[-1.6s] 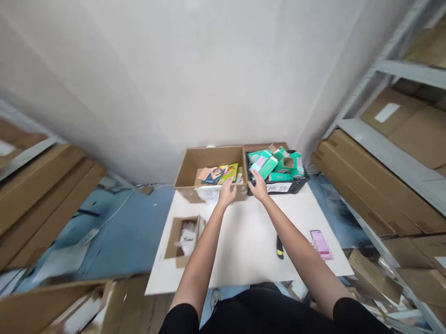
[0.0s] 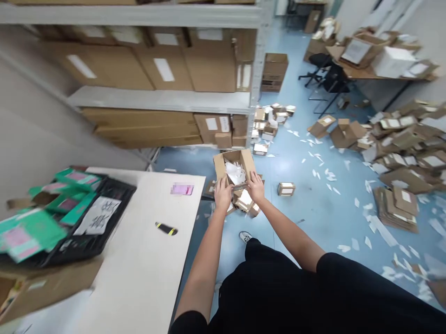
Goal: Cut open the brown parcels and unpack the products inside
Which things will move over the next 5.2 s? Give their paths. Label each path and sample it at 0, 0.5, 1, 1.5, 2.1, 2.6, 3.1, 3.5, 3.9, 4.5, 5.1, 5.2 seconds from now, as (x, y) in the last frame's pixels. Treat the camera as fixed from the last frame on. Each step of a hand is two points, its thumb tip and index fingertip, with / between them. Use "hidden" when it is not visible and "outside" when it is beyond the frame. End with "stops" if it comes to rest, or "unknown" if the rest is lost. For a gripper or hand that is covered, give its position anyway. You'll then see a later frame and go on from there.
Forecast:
open brown carton with white packing paper: (235, 171) (292, 158) (325, 132) hidden hidden hidden hidden hidden hidden hidden hidden hidden
taped brown parcel with white label: hidden hidden hidden hidden outside outside outside outside outside outside (138, 301) (136, 302)
left hand: (231, 189)/(235, 187) (273, 163)/(277, 155) (217, 188)/(217, 177) outside outside outside outside outside outside outside (154, 326)/(135, 328) (151, 328)/(135, 325)
right hand: (246, 186)/(243, 184) (293, 169)/(296, 157) (225, 180)/(221, 167) outside outside outside outside outside outside outside (164, 301)/(145, 307) (159, 305)/(140, 310)

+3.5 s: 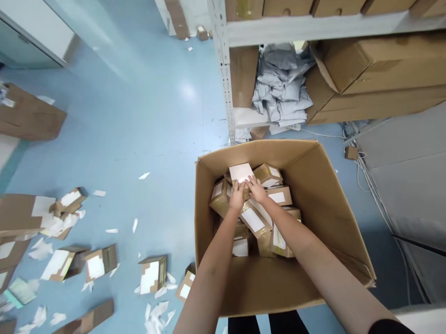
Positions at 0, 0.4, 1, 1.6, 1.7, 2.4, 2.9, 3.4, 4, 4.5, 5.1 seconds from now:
taped brown parcel with white label: (241, 177) (268, 178) outside outside outside outside outside outside outside outside outside
left hand: (242, 196)/(244, 182) (260, 211)/(273, 190) outside outside outside outside outside outside outside outside outside
right hand: (250, 194)/(244, 179) (281, 209)/(271, 187) outside outside outside outside outside unknown

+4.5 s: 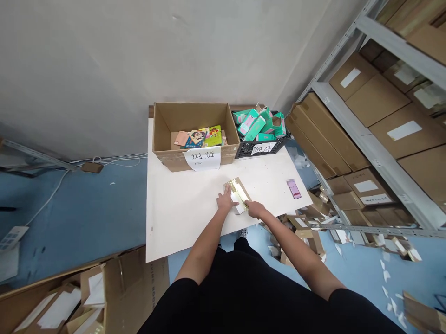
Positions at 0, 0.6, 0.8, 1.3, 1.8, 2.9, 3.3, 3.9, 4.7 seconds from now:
black and yellow utility knife: (249, 206) (256, 195) (249, 182) (258, 193) (257, 192) (243, 176) (252, 193) (256, 197) (259, 204)
left hand: (240, 203)/(231, 187) (241, 202)/(230, 191) (241, 205)/(229, 199) (240, 200)/(237, 189) (241, 199)/(236, 190) (233, 207)/(233, 199) (239, 207)/(238, 192) (240, 201)/(232, 192) (241, 201)/(233, 192)
right hand: (249, 212)/(244, 203) (252, 197)/(258, 188) (244, 187)/(250, 178) (255, 187)/(256, 190) (252, 187)/(256, 192) (239, 179)/(243, 179) (246, 195)/(252, 194) (252, 191)/(255, 197) (255, 198)/(259, 203)

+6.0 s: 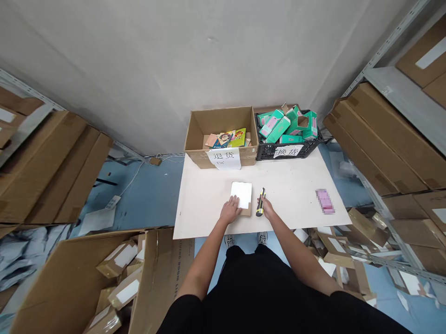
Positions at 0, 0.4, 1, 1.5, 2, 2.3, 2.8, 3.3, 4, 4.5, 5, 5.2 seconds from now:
taped brown parcel with white label: (241, 199) (220, 201) (220, 203) (219, 202) (221, 200) (221, 200) (247, 194) (248, 191) (249, 192) (253, 192) stops
black and yellow utility knife: (261, 203) (238, 202) (221, 191) (220, 191) (225, 203) (235, 217) (263, 191) (273, 196) (273, 202) (267, 205) (269, 184) (271, 198)
left hand: (239, 208)/(239, 199) (206, 212)/(206, 198) (219, 212)/(217, 192) (220, 211)/(218, 191) (219, 211)/(217, 192) (219, 210)/(216, 191) (252, 202)/(241, 192) (257, 200)/(255, 189) (259, 199)/(254, 189) (248, 192)/(244, 183) (249, 203)/(254, 189) (252, 207)/(256, 191)
right hand: (260, 193)/(258, 199) (236, 192)/(234, 196) (219, 193)/(219, 187) (218, 195)/(219, 188) (221, 212)/(221, 202) (233, 225)/(229, 217) (254, 193)/(263, 187) (271, 189)/(271, 189) (268, 196)/(270, 199) (262, 199)/(266, 201) (261, 183)/(266, 182) (263, 198)/(271, 196)

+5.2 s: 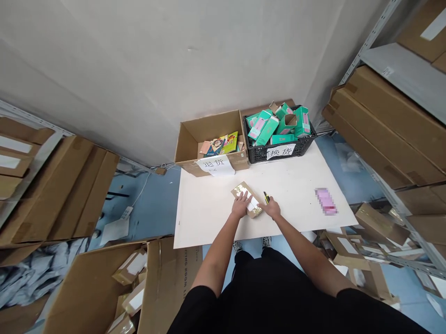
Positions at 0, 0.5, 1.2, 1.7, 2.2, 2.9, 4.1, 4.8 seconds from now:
taped brown parcel with white label: (247, 199) (243, 199) (243, 199) (241, 201) (229, 205) (230, 205) (216, 213) (217, 213)
black and yellow utility knife: (268, 201) (267, 202) (278, 205) stops
green product box: hidden hidden hidden hidden (228, 204) (228, 204) (218, 213) (216, 213)
left hand: (247, 212)/(251, 195) (249, 206)/(243, 197) (247, 202)/(242, 196) (237, 204)/(228, 201) (218, 207)/(220, 214) (231, 216)/(233, 217) (214, 231)/(217, 230) (214, 229)/(218, 228)
right hand: (258, 202)/(266, 199) (263, 191)/(263, 198) (272, 198)/(274, 202) (262, 199)/(268, 195) unknown

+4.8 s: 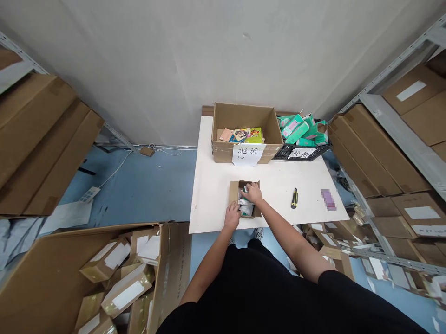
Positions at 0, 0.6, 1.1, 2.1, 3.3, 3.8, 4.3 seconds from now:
taped brown parcel with white label: (245, 199) (244, 198) (223, 192) (220, 193) stops
green product box: (245, 198) (247, 196) (260, 182) (270, 189) (266, 186) (278, 191) (278, 191)
pink tumbler: hidden hidden hidden hidden (274, 179) (298, 158) (296, 148)
left hand: (239, 214)/(242, 214) (239, 214)/(241, 211) (223, 210)/(224, 209) (269, 186)/(269, 182) (266, 198)/(261, 184) (301, 164)/(290, 139) (308, 147)/(283, 113)
right hand: (241, 191)/(245, 189) (243, 193)/(242, 184) (263, 180)/(262, 169) (268, 196)/(268, 184) (272, 182)/(275, 176) (302, 145)/(306, 142) (290, 169)/(301, 137)

